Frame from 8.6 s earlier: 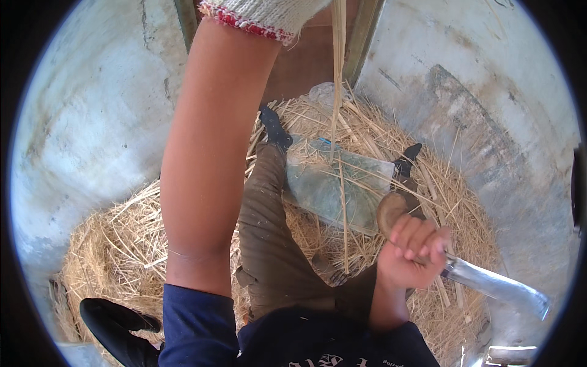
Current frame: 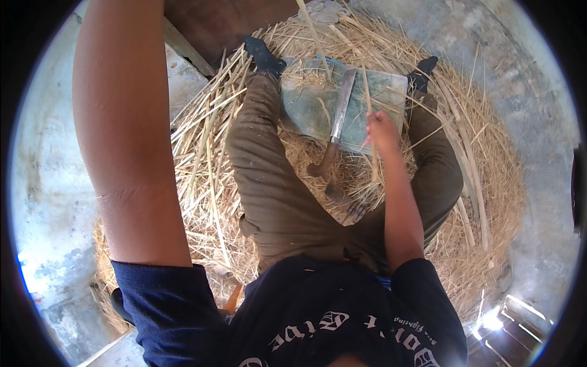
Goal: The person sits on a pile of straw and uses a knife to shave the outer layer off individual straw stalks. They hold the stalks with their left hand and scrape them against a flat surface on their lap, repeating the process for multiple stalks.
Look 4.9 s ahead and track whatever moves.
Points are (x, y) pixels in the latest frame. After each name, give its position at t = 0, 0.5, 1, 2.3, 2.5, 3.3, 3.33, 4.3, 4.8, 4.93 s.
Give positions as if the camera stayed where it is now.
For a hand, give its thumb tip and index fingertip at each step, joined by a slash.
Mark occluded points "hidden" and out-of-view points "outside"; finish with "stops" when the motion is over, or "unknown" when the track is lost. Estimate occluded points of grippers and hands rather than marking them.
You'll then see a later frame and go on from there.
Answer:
machete knife with wooden handle: (338, 127) (339, 126) (351, 127) (330, 87) (340, 122) (332, 116) (332, 114) (299, 69) (317, 86) (310, 89)
right hand: (372, 113)/(370, 118) (322, 156)/(330, 166) (339, 133)/(341, 137) (326, 125)/(328, 135) (328, 137)/(331, 148) (327, 134)/(329, 141) (326, 132)/(328, 139) (307, 121)/(314, 130) (314, 125)/(320, 138) (310, 129)/(315, 140)

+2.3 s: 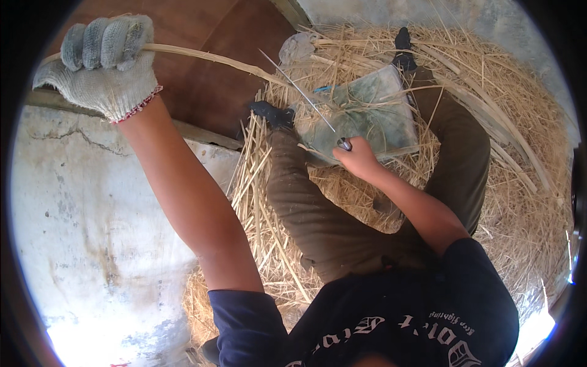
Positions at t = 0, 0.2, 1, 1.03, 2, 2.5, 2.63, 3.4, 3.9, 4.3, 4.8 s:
machete knife with wooden handle: (323, 119) (353, 141) (346, 139) (345, 137) (287, 121) (311, 126) (308, 130) (320, 132) (315, 128) (329, 140) (321, 142)
long straw stalk: (188, 52) (190, 55) (172, 74) (172, 74) (144, 106) (143, 116) (145, 111) (153, 103) (144, 105) (153, 103) (157, 103)
right hand: (339, 152)/(346, 159) (351, 159)/(358, 167) (352, 156)/(357, 161) (349, 156)/(355, 161) (317, 158)/(330, 162) (328, 158)/(340, 165) (327, 162)/(337, 169) (337, 157)/(348, 164) (335, 152)/(345, 157) (336, 154)/(345, 162) (331, 155)/(338, 163)

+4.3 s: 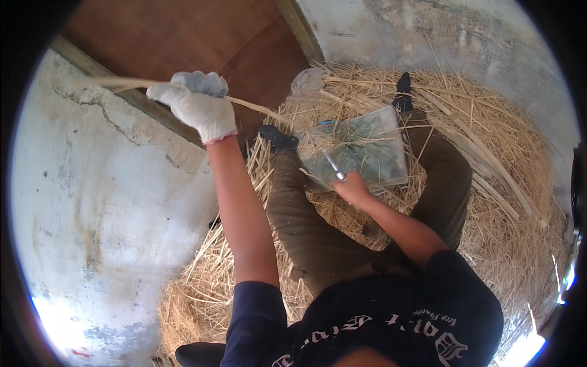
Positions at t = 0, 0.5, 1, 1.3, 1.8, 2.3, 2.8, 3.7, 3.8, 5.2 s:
machete knife with wooden handle: (331, 163) (325, 163) (341, 161) (359, 138) (364, 150) (337, 161) (342, 159) (380, 140) (337, 157) (349, 168)
long straw stalk: (202, 92) (204, 94) (216, 72) (223, 74) (230, 74) (236, 74) (234, 67) (243, 89) (254, 87) (242, 78)
left hand: (141, 92)/(188, 98) (144, 96)/(187, 93) (159, 70)/(202, 71) (159, 65)/(202, 58) (170, 55)/(206, 49) (173, 40)/(212, 53) (169, 41)/(207, 53) (160, 54)/(200, 59) (163, 53)/(203, 60) (170, 54)/(220, 79)
right hand: (335, 177)/(342, 185) (332, 177)/(337, 185) (338, 175)/(344, 182) (355, 168)/(360, 174) (357, 174)/(361, 180) (343, 181)/(349, 188) (347, 180)/(354, 186) (343, 174)/(348, 177) (345, 180)/(352, 184) (352, 192)/(358, 199)

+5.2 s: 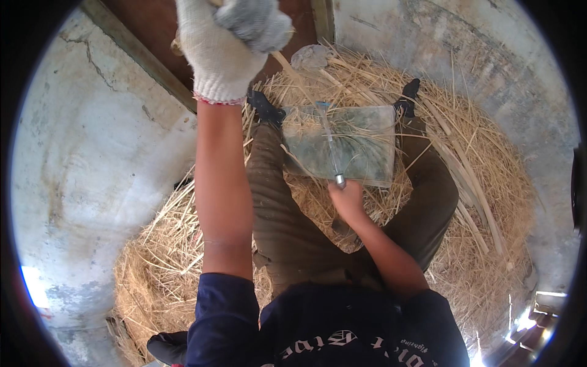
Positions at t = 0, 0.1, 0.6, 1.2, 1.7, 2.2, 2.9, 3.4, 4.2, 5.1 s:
machete knife with wooden handle: (334, 160) (358, 149) (339, 155) (362, 157) (338, 151) (330, 155) (335, 158) (326, 159) (392, 154) (331, 155)
long straw stalk: (252, 32) (225, 35) (234, 21) (226, 30) (204, 43) (194, 45) (215, 45) (209, 52) (198, 52) (200, 51)
left hand: outside/(222, 27) outside/(194, 41) outside/(219, 28) (161, 12)/(222, 47) (170, 14)/(207, 54) (160, 25)/(208, 62) (177, 28)/(231, 47) (152, 50)/(216, 71) (139, 50)/(203, 67) (139, 55)/(204, 66)
right hand: (331, 185)/(336, 193) (347, 171)/(350, 182) (331, 188)/(338, 196) (344, 184)/(348, 190) (326, 197)/(332, 202) (332, 196)/(339, 203) (332, 195)/(338, 202) (333, 196)/(337, 200) (337, 185)/(344, 196) (335, 190)/(341, 197)

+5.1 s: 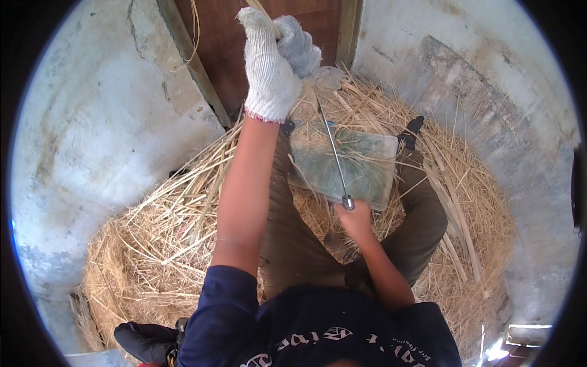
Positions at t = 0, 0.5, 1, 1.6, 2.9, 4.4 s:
machete knife with wooden handle: (339, 171) (340, 167) (341, 174) (327, 162) (325, 194) (347, 140)
long straw stalk: (281, 41) (287, 44) (318, 48) (298, 52) (291, 80) (342, 61)
left hand: (225, 18)/(274, 56) (237, 15)/(281, 57) (279, 15)/(314, 62) (242, 26)/(291, 66) (225, 22)/(268, 60) outside/(342, 36)
right hand: (337, 204)/(341, 211) (336, 199)/(342, 209) (334, 199)/(338, 207) (316, 172)/(322, 174) (335, 217)/(338, 218) (336, 170)/(339, 183)

